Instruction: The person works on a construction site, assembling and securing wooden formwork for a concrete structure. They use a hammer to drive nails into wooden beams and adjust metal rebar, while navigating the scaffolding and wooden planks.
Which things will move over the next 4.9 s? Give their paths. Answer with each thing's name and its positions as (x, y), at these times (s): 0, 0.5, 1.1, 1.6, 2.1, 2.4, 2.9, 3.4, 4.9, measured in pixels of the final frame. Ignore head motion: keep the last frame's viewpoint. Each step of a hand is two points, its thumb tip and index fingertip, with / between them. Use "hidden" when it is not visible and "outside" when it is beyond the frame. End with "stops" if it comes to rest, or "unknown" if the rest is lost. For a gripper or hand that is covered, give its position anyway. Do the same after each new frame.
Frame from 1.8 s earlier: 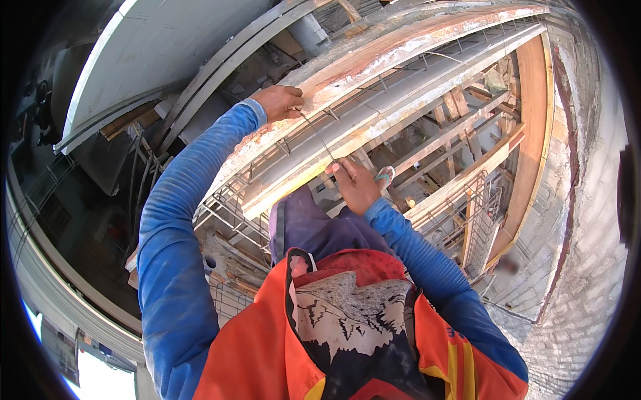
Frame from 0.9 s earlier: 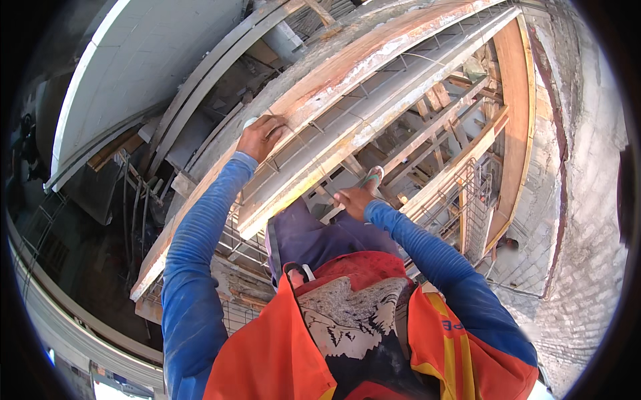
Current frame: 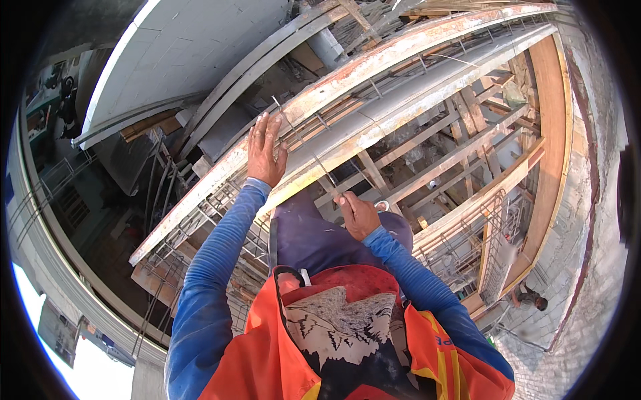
thin metal tie wire: (306, 147) (303, 139) (309, 139) (309, 134) (311, 131) (310, 126) (310, 139) (309, 136) (314, 138)
left hand: (283, 147)/(280, 124) (327, 175)/(313, 158) (324, 167)/(310, 151) (321, 168)/(317, 154) (320, 170)/(327, 157) (317, 168)/(325, 159) (315, 171)/(323, 163) (315, 174)/(325, 167) (312, 177)/(315, 162)
right hand: (342, 201)/(340, 199) (342, 184)/(340, 182) (334, 173)/(331, 169) (329, 162)/(325, 158) (316, 166)/(312, 159) (325, 161)/(323, 156) (336, 177)/(333, 173) (343, 175)/(338, 171) (323, 160)/(318, 166)

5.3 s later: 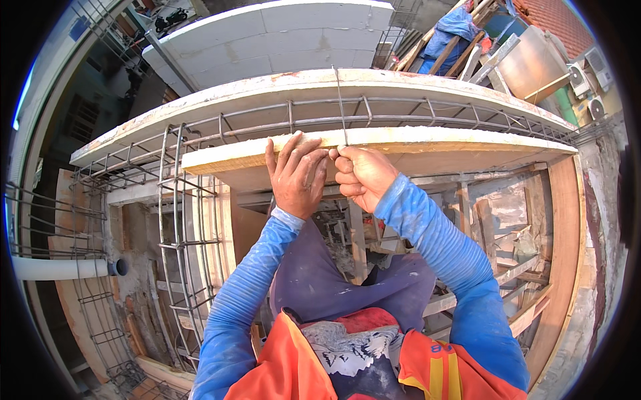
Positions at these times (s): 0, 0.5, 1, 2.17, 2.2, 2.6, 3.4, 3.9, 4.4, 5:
thin metal tie wire: (344, 122) (348, 120) (348, 117) (338, 126) (338, 126) (338, 114) (338, 105) (334, 103) (328, 100) (336, 107)
left hand: (319, 159)/(323, 149) (339, 157)/(341, 149) (341, 122)/(342, 122) (325, 124)/(323, 121) (326, 125)/(325, 122) (331, 117)/(327, 109) (326, 121)/(328, 109) stops
right hand: (343, 147)/(334, 155) (357, 125)/(368, 133) (355, 118)/(364, 119) (347, 115)/(348, 101) (344, 120)/(343, 104) (345, 131)/(353, 117) (342, 118)/(357, 109) (337, 113)/(341, 108) (327, 115)/(331, 111) (344, 113)/(343, 112)

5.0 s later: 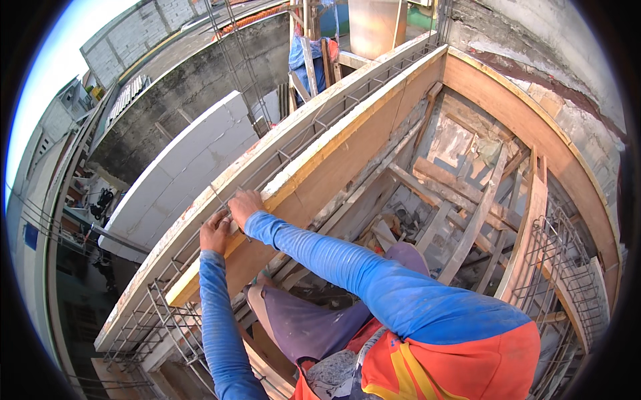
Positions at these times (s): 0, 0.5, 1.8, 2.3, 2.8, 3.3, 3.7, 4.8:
thin metal tie wire: (225, 208) (222, 205) (214, 204) (223, 209) (226, 212) (225, 210) (227, 214) (226, 227)
left hand: (224, 220)/(224, 212) (220, 220)/(217, 209) (194, 203)/(188, 196) (205, 211)/(199, 216) (207, 213)/(201, 214) (207, 212)/(201, 215) (206, 212)/(201, 215) (215, 203)/(211, 207)
right hand: (233, 208)/(232, 207) (224, 212)/(229, 195) (219, 219)/(225, 200) (231, 217)/(241, 211) (234, 219)/(243, 217) (235, 218)/(241, 215) (235, 221)/(241, 222) (312, 167)/(337, 178)

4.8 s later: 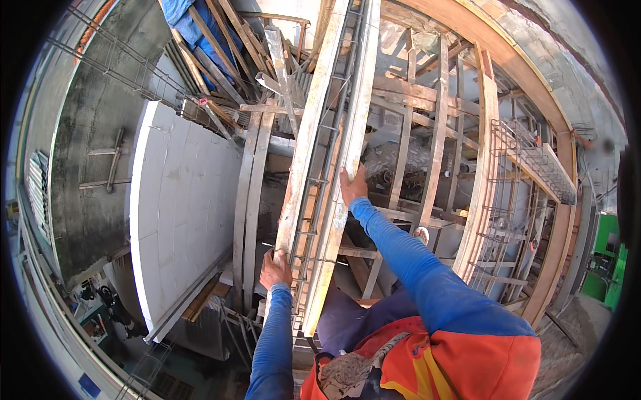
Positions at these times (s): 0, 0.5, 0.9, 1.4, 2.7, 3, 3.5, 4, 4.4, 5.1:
left hand: (281, 251)/(271, 252) (311, 181)/(287, 173) (308, 180)/(285, 174) (308, 182)/(287, 174) (316, 178)/(293, 166) (358, 167)/(341, 144) (345, 159)/(324, 145) (342, 158)/(315, 142) stops
right hand: (343, 171)/(362, 166) (343, 172)/(361, 166) (343, 174)/(360, 167) (343, 177)/(360, 166) (426, 260)/(434, 250) (433, 273)/(442, 264) (441, 269)/(446, 264) (443, 269)/(447, 266) (440, 270)/(444, 268) (433, 274)/(437, 272)

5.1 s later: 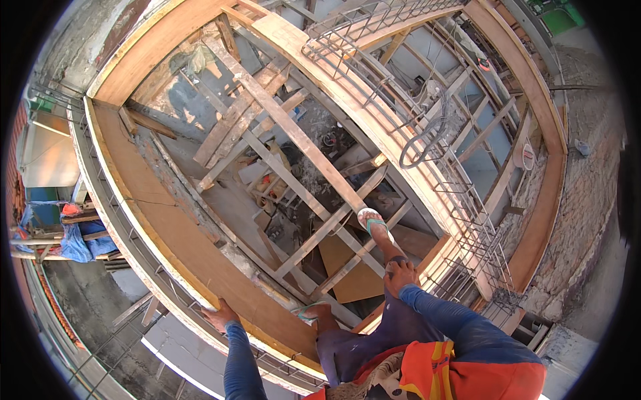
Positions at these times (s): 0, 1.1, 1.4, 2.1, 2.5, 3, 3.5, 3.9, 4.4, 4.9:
left hand: (219, 299)/(201, 311) (230, 343)/(215, 343) (268, 385)/(262, 386) (305, 375)/(298, 376) (306, 375)/(300, 376) (304, 373)/(298, 374) (299, 372)/(291, 374) (295, 370)/(284, 373) stops
right hand: (388, 275)/(394, 263) (387, 274)/(392, 260) (376, 284)/(379, 267) (342, 327)/(342, 314) (337, 333)/(336, 321) (332, 329)/(330, 318) (336, 314)/(335, 302) (310, 316)/(310, 297) (263, 310)/(273, 294) (261, 303)/(267, 283)

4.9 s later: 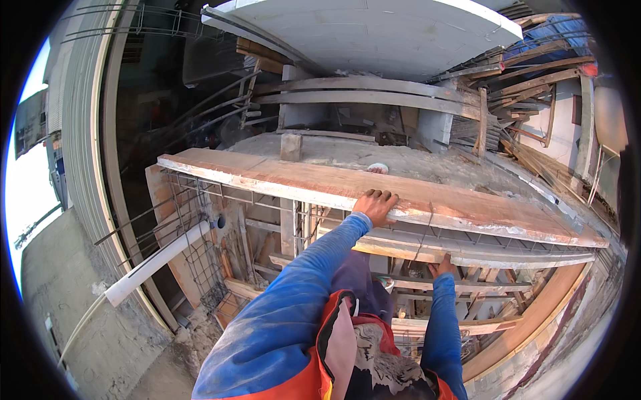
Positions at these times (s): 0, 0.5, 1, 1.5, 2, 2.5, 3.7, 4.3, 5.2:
left hand: (392, 219)/(394, 197) (394, 220)/(394, 198) (392, 219)/(393, 199) (383, 213)/(386, 193) (382, 199)/(389, 179) (409, 223)/(423, 212) (444, 243)/(444, 235) (441, 323)/(446, 315) (433, 325)/(435, 317)
right hand: (449, 251)/(448, 258) (452, 255)/(447, 259) (441, 270)/(447, 270) (411, 296)/(414, 294) (392, 331)/(391, 329) (366, 318)/(361, 314) (361, 333)/(359, 334) (358, 339)/(356, 346) (362, 337)/(361, 338)

